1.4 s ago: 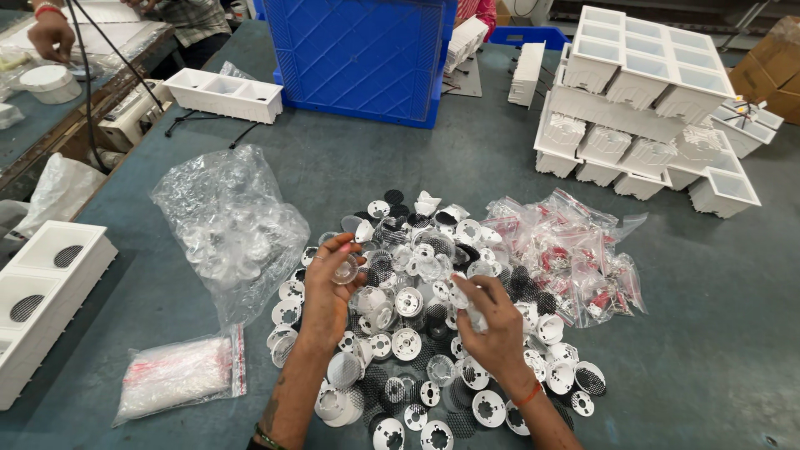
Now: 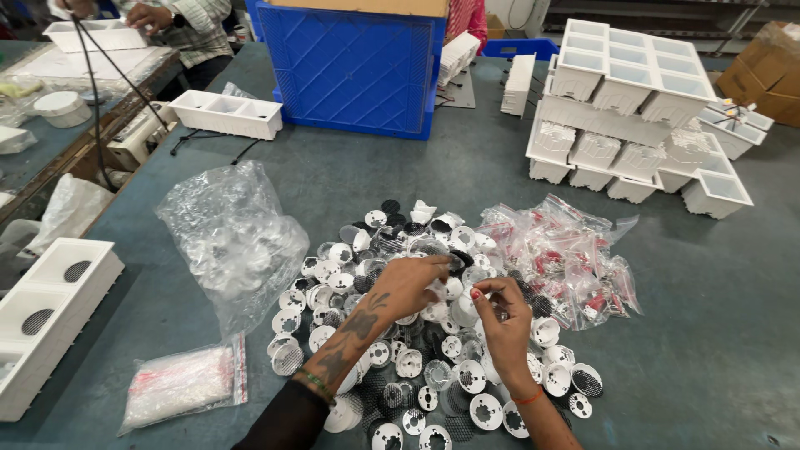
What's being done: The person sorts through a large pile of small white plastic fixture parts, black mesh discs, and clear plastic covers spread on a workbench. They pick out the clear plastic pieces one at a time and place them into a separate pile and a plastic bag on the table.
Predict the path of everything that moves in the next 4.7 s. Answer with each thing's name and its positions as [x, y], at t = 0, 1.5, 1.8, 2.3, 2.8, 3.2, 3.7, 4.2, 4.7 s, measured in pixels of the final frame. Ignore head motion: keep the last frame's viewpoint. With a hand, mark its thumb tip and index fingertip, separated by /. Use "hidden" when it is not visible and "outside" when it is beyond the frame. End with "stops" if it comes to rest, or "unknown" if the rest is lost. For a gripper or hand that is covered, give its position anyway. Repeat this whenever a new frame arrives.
bunch of clear plastic lenses: hidden [445, 341] [435, 339] [327, 298] [239, 244] hidden hidden hidden hidden
left hand: [437, 299]/[441, 281] [416, 313]/[445, 310] [410, 315]/[439, 310] [311, 285]/[319, 275] [212, 231]/[227, 213] [310, 278]/[312, 261] [348, 300]/[357, 283] [408, 307]/[409, 281] [386, 301]/[407, 283]
right hand: [475, 294]/[475, 290] [425, 354]/[432, 317] [420, 355]/[421, 315] [420, 359]/[425, 318] [424, 349]/[426, 318] [429, 340]/[427, 319] [432, 337]/[426, 318] [429, 333]/[427, 315] [431, 338]/[423, 324]

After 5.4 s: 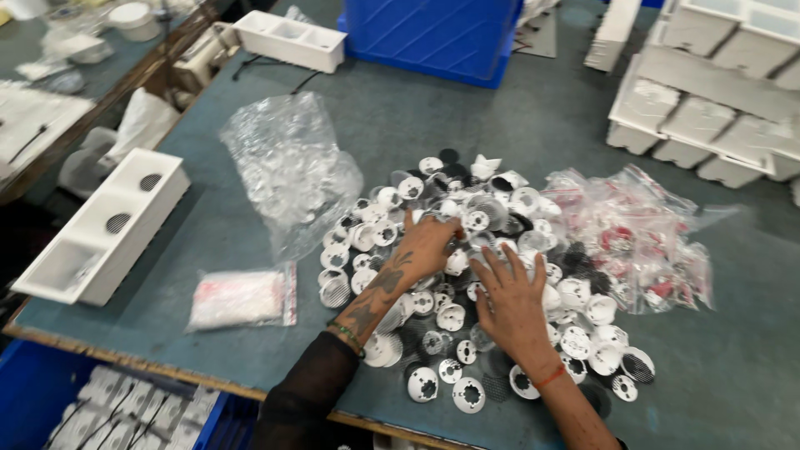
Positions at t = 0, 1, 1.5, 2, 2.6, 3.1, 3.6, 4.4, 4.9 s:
bunch of clear plastic lenses: hidden hidden hidden [416, 232] [354, 293] [331, 327] hidden hidden [354, 307]
clear plastic lens: hidden hidden hidden hidden hidden hidden [505, 260] [561, 290] [536, 292]
left hand: [451, 250]/[459, 235] [441, 258]/[457, 244] [434, 247]/[447, 237] [435, 237]/[440, 222] [337, 287]/[354, 276] [365, 311]/[362, 305] [420, 304]/[421, 299] [474, 347]/[488, 335] [344, 295]/[369, 282]
right hand: [481, 291]/[472, 260] [484, 293]/[476, 268] [483, 298]/[472, 283] [475, 294]/[469, 287] [474, 298]/[471, 289] [451, 296]/[446, 276] [515, 252]/[504, 236] [536, 290]/[533, 284] [511, 333]/[501, 318]

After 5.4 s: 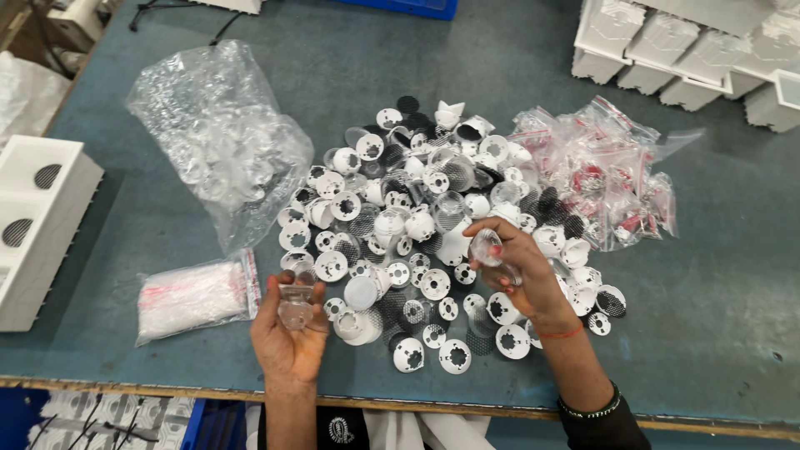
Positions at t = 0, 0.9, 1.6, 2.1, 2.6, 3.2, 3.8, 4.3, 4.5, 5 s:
bunch of clear plastic lenses: [295, 304] [349, 318] [336, 305] [340, 308] [354, 314] [371, 322] [317, 315] [306, 317] [308, 316] [293, 320]
clear plastic lens: [488, 247] [451, 300] [444, 303] [441, 305] [437, 293] [432, 294] hidden hidden hidden hidden
left hand: [270, 285]/[287, 280] [365, 324]/[350, 294] [353, 287]/[348, 282] [357, 298]/[352, 283] [360, 309]/[366, 269] [412, 321]/[387, 283] [293, 292]/[323, 271] [287, 293]/[304, 274] [288, 291]/[307, 281] [291, 296]/[299, 287]
right hand: [492, 252]/[471, 236] [432, 322]/[435, 301] [426, 322]/[417, 293] [427, 318]/[422, 285] [415, 310]/[409, 275] [418, 309]/[407, 274] [440, 267]/[425, 256] [423, 293]/[422, 269] [442, 275]/[430, 270] [427, 284]/[429, 258]

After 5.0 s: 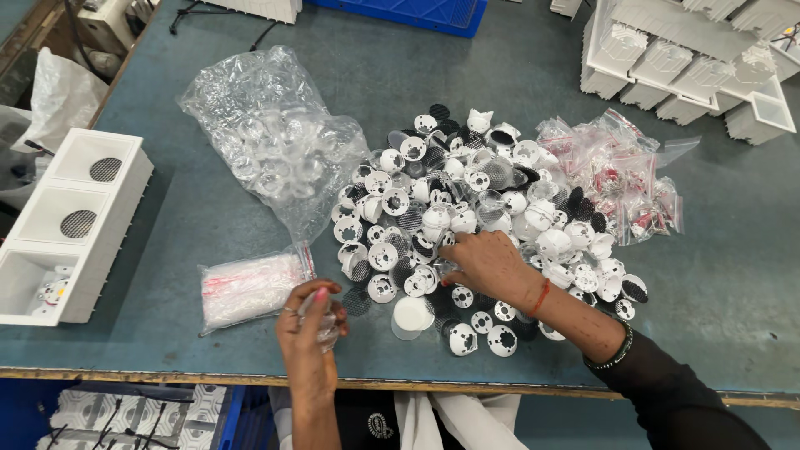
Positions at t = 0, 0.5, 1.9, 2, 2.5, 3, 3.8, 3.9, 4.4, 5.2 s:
bunch of clear plastic lenses: [321, 319] [329, 302] [431, 302] [431, 300] [282, 152] hidden hidden hidden hidden hidden
bunch of clear plastic lenses: hidden hidden hidden hidden hidden hidden [336, 272] [335, 270] [337, 261] [353, 252]
left hand: [321, 295]/[326, 287] [294, 283]/[325, 256] [400, 278]/[423, 265] [395, 276]/[426, 261] [236, 141]/[260, 119] [229, 110]/[231, 92] [334, 292]/[343, 256] [338, 290]/[338, 251] [348, 274]/[331, 244] [368, 261]/[343, 238]
right hand: [446, 283]/[446, 259] [446, 275]/[443, 257] [423, 308]/[424, 255] [440, 315]/[442, 259] [435, 295]/[432, 276] [445, 277]/[443, 263] [449, 287]/[442, 275] [449, 285]/[440, 274] [460, 315]/[436, 291] [452, 296]/[439, 272]

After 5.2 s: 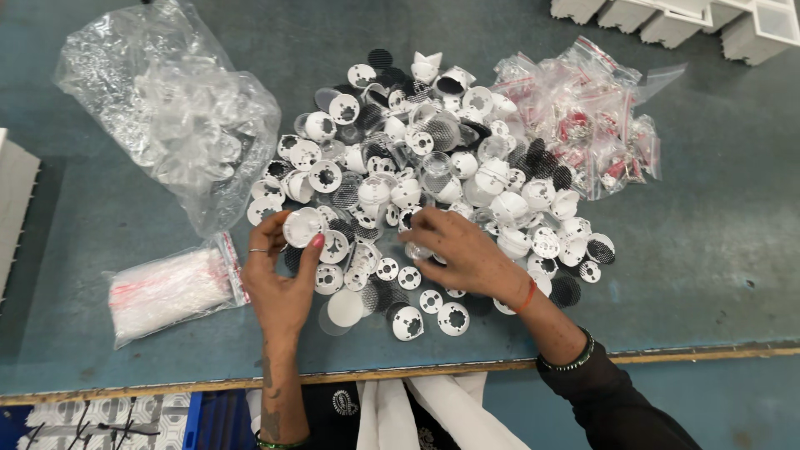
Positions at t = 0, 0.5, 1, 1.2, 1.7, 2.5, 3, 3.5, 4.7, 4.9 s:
bunch of clear plastic lenses: [304, 228] [352, 233] [333, 342] [356, 356] [392, 342] [337, 343] [347, 334] [347, 334] [408, 347] [397, 352]
clear plastic lens: [419, 249] [471, 201] [478, 214] [481, 219] [488, 233] [571, 299] [558, 235] [569, 229] hidden hidden
left hand: [321, 236]/[291, 213] [368, 244]/[345, 213] [367, 327]/[366, 324] [385, 345]/[377, 317] [421, 338]/[404, 308] [310, 331]/[342, 312] [321, 317]/[350, 304] [323, 318]/[352, 305] [384, 319]/[417, 302] [362, 325]/[391, 308]
right hand: [419, 264]/[403, 240] [478, 196]/[464, 191] [423, 355]/[389, 316] [421, 346]/[391, 317] [455, 245]/[443, 208] [546, 288]/[544, 276] [542, 234]/[547, 225] [549, 225]/[551, 219] [425, 338]/[425, 311] [508, 271]/[510, 250]

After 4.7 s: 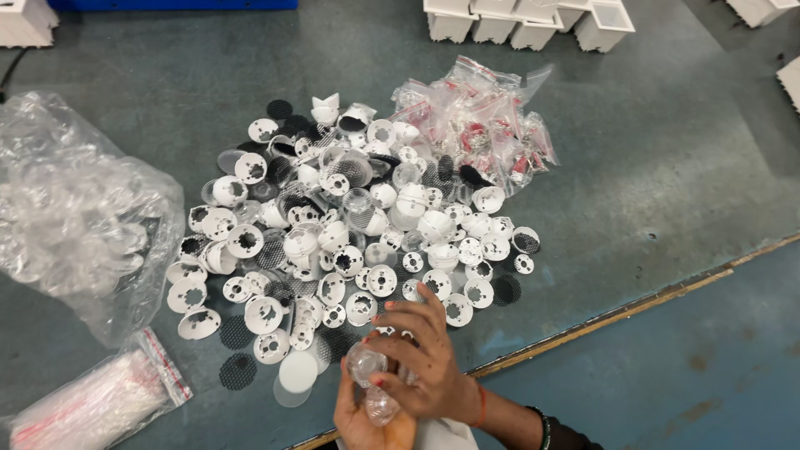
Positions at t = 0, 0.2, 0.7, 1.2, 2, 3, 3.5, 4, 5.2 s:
bunch of clear plastic lenses: [372, 381] [363, 390] [319, 401] [316, 406] [309, 405] [310, 398] [379, 372] [331, 348] hidden
clear plastic lens: hidden hidden [464, 266] [468, 264] [531, 237] [559, 232] [381, 344] hidden hidden
left hand: [342, 360]/[371, 334] [321, 373]/[348, 346] [277, 393]/[303, 366] [274, 398]/[299, 370] [265, 398]/[292, 370] [275, 383]/[304, 353] [340, 360]/[372, 323] [284, 347]/[306, 312] [171, 258]/[150, 234]
right hand: [379, 372]/[374, 345] [445, 282]/[442, 261] [460, 275]/[454, 254] [463, 273]/[456, 244] [512, 233]/[504, 217] [582, 213]/[551, 198] [370, 382]/[361, 340] [372, 374]/[369, 315] [416, 226]/[408, 203]

